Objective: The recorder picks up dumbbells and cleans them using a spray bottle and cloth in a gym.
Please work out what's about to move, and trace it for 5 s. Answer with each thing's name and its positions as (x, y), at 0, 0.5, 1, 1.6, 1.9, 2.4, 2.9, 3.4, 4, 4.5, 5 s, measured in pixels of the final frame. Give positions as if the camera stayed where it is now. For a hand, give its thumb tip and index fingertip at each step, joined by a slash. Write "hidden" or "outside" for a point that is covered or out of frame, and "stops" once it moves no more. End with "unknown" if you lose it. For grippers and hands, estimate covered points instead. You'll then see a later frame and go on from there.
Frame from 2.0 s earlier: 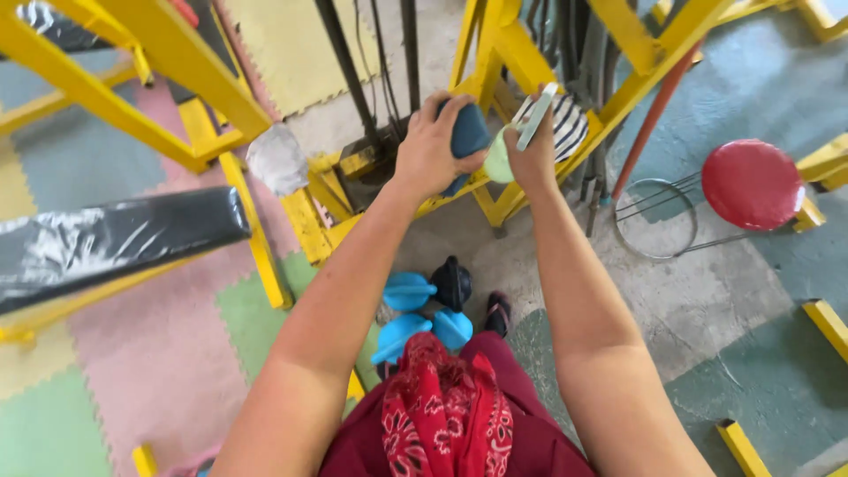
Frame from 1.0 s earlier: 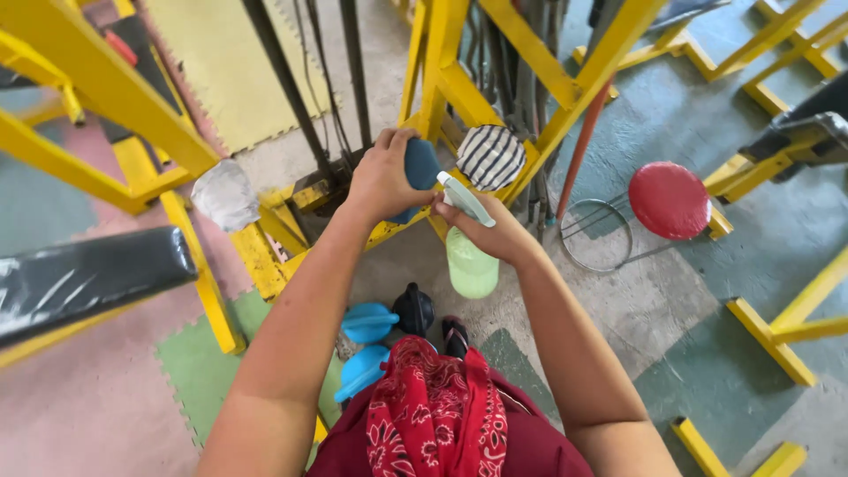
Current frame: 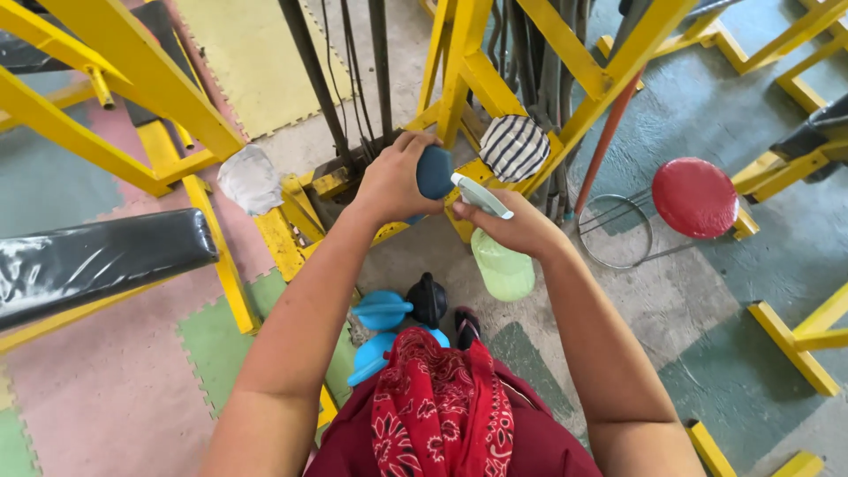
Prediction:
dark blue hex dumbbell: (429, 179) (428, 178) (417, 168) (411, 159) (400, 160) (394, 157) (390, 160) (393, 160) (391, 160) (397, 163) (381, 199)
pale green spray bottle: (501, 254) (486, 252) (459, 238) (501, 131) (518, 110) (471, 135) (500, 116) (511, 121) stops
navy and white striped cloth: (514, 147) (514, 147) (514, 147) (514, 147) (514, 147) (514, 147) (514, 147) (514, 147) (453, 147) (445, 138) (267, 118)
left hand: (439, 206)/(436, 143) (447, 211)/(429, 144) (435, 198)/(416, 132) (426, 190)/(413, 126) (414, 190)/(398, 123) (410, 187)/(392, 121) (407, 189)/(385, 123) (407, 189)/(391, 125) (406, 185)/(394, 122) (420, 197)/(366, 84) (407, 186)/(396, 135)
right hand: (459, 207)/(461, 210) (452, 210)/(453, 213) (441, 209)/(444, 205) (515, 98)/(524, 79) (526, 76)/(540, 56) (465, 115)/(472, 94) (512, 84)/(522, 65) (512, 95)/(527, 72) (438, 200)/(449, 169) (474, 157)/(484, 127) (364, 133)/(386, 118)

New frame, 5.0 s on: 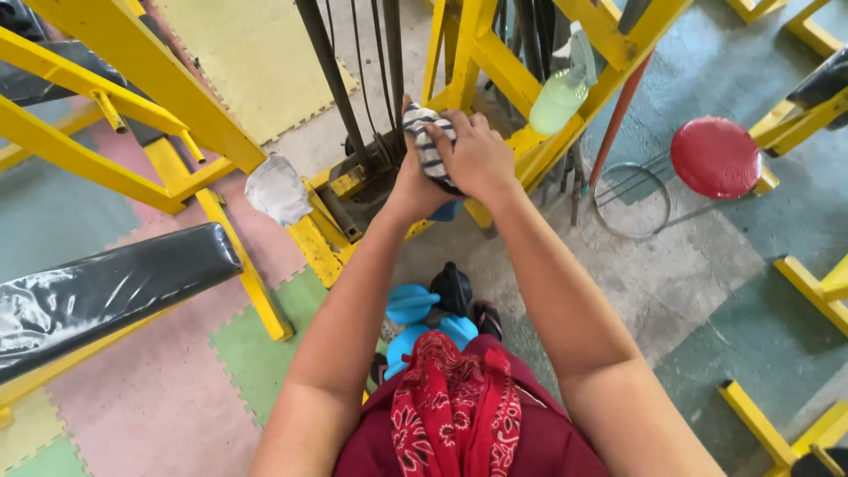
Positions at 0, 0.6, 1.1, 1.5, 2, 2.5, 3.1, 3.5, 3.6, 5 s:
dark blue hex dumbbell: (444, 196) (455, 176) (466, 167) (459, 189) (465, 190) (475, 178) (475, 179) (473, 196) (479, 196) (509, 152)
navy and white striped cloth: (429, 140) (496, 141) (548, 129) (503, 151) (507, 156) (579, 142) (706, 114) (717, 64) (721, 52) hidden
left hand: (470, 181)/(457, 131) (463, 206)/(439, 108) (487, 193)/(425, 99) (481, 199)/(464, 146) (473, 209)/(429, 112) (489, 202)/(447, 148) (465, 149)/(462, 147) (461, 158)/(469, 146) (468, 157)/(473, 146) (494, 125)/(491, 130)
right hand: (429, 132)/(445, 114) (482, 135)/(458, 140) (516, 118)/(496, 129) (431, 148)/(445, 126) (442, 152)/(453, 141) (492, 136)/(491, 146) (513, 139)/(515, 130) (476, 148)/(485, 130) (482, 144)/(492, 129) (517, 118)/(520, 126)

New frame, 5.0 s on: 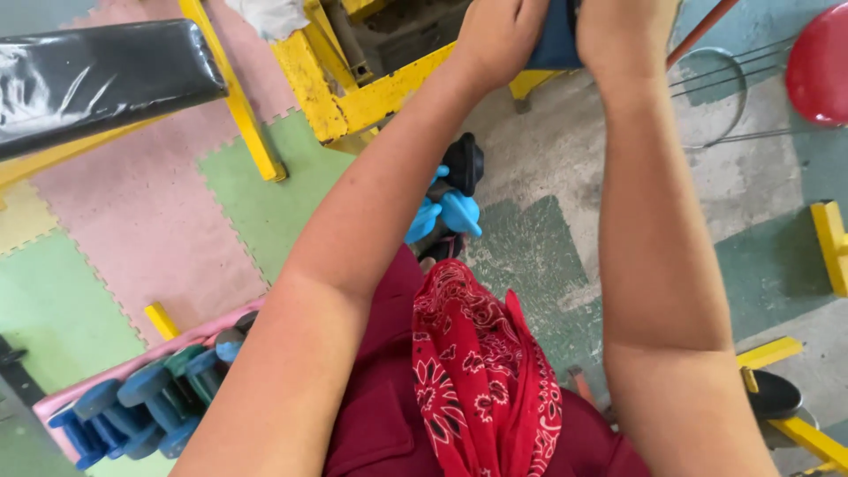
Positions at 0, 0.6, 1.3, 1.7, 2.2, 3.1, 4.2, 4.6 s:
dark blue hex dumbbell: (556, 37) (547, 111) (498, 157) (508, 154) (522, 124) (513, 112) (512, 135) (507, 141)
navy and white striped cloth: hidden (595, 53) (518, 105) (530, 95) (542, 123) (541, 127) (515, 164) (498, 163)
left hand: outside/(539, 0) (542, 63)/(568, 57) (503, 83)/(512, 35) (514, 78)/(510, 53) (537, 59)/(520, 68) (520, 39)/(521, 53) (540, 77)/(534, 83) (549, 101)/(539, 62)
right hand: outside (618, 42)/(600, 55) (514, 99)/(544, 89) (527, 76)/(528, 86) (575, 102)/(541, 97) (532, 164)/(545, 124) (487, 188)/(514, 153) (465, 184)/(499, 155)

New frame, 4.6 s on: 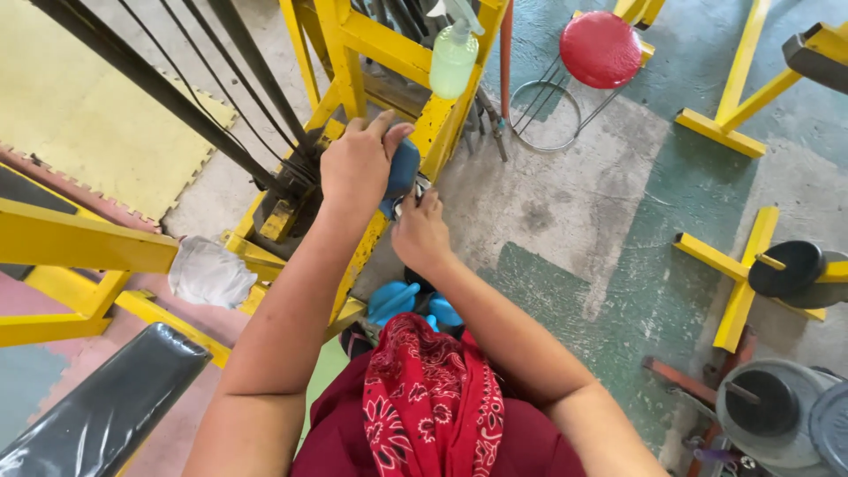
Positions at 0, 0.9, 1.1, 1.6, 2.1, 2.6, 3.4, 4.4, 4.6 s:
dark blue hex dumbbell: (400, 172) (399, 167) (396, 170) (395, 175) (388, 174) (392, 183) (382, 177) (390, 199) (389, 197)
navy and white striped cloth: (416, 193) (423, 199) (411, 217) (421, 232) (430, 247) (438, 228) (416, 165) hidden hidden
left hand: (410, 130)/(392, 108) (408, 201)/(407, 138) (408, 200)/(411, 129) (405, 207)/(408, 146) (401, 198)/(395, 127) (398, 201)/(412, 140) (417, 190)/(372, 115) (403, 229)/(408, 172) (404, 212)/(397, 185)
right hand: (399, 223)/(414, 187) (425, 193)/(418, 160) (418, 201)/(406, 171) (410, 178)/(405, 147) (449, 238)/(431, 220) (460, 214)/(444, 187) (420, 202)/(411, 179) (417, 196)/(399, 176) (401, 174)/(395, 169)

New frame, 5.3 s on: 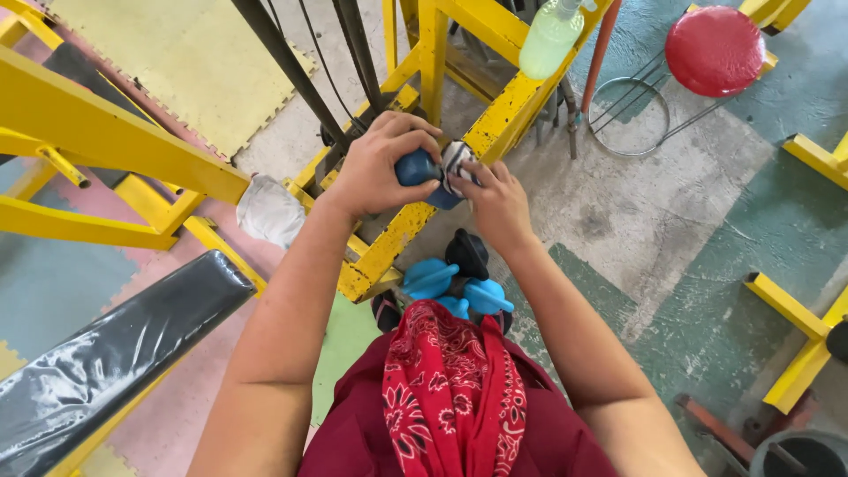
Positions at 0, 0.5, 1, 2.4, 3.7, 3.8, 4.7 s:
dark blue hex dumbbell: (423, 174) (429, 180) (439, 180) (468, 199) (467, 182) stops
navy and white striped cloth: (458, 166) (433, 124) (473, 139) (443, 170) (427, 180) (424, 179) (424, 173)
left hand: (434, 188)/(431, 162) (436, 207)/(456, 133) (450, 204)/(463, 151) (434, 260)/(427, 192) (421, 200)/(424, 185) (419, 201)/(413, 185) (432, 190)/(420, 173)
right hand: (470, 195)/(450, 180) (456, 176)/(447, 133) (470, 180)/(451, 157) (449, 204)/(454, 183) (450, 200)/(479, 165) (447, 203)/(481, 166) (443, 206)/(448, 187)

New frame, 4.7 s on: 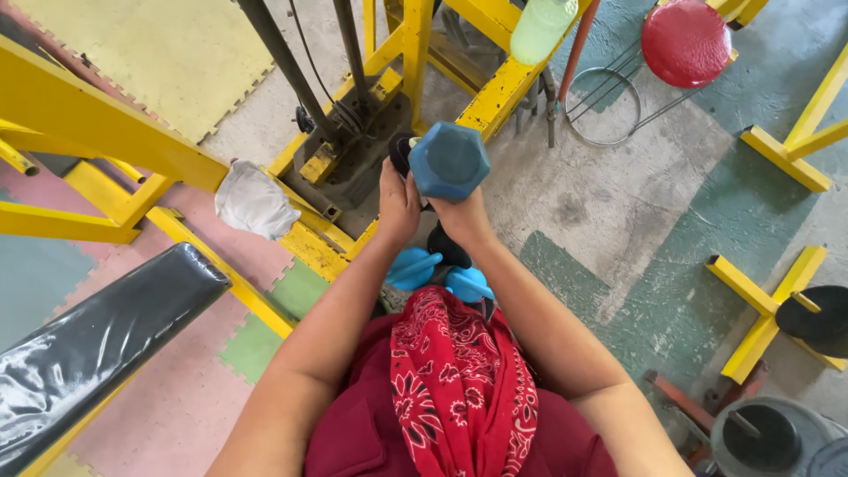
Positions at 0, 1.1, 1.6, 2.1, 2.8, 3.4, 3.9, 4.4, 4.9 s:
dark blue hex dumbbell: (448, 164) (457, 174) (436, 167) (412, 169) (428, 176) (428, 161) (432, 167) (438, 185) (420, 186)
navy and white striped cloth: (403, 154) (465, 160) (438, 152) (419, 155) (439, 144) (462, 125) (445, 160) (429, 152) (468, 143)
left hand: (411, 171)/(399, 153) (461, 173)/(460, 147) (430, 191)/(427, 162) (433, 195)/(423, 152) (434, 194)/(434, 170) (434, 187)/(442, 167) (455, 192)/(456, 147) (437, 198)/(446, 167) (440, 203)/(445, 169)
right hand: (423, 187)/(429, 168) (423, 194)/(426, 161) (430, 201)/(425, 183) (411, 171)/(408, 121) (404, 133)/(420, 127) (468, 79)/(460, 121) (399, 194)/(394, 148) (413, 144)/(424, 144) (409, 132)/(432, 128)

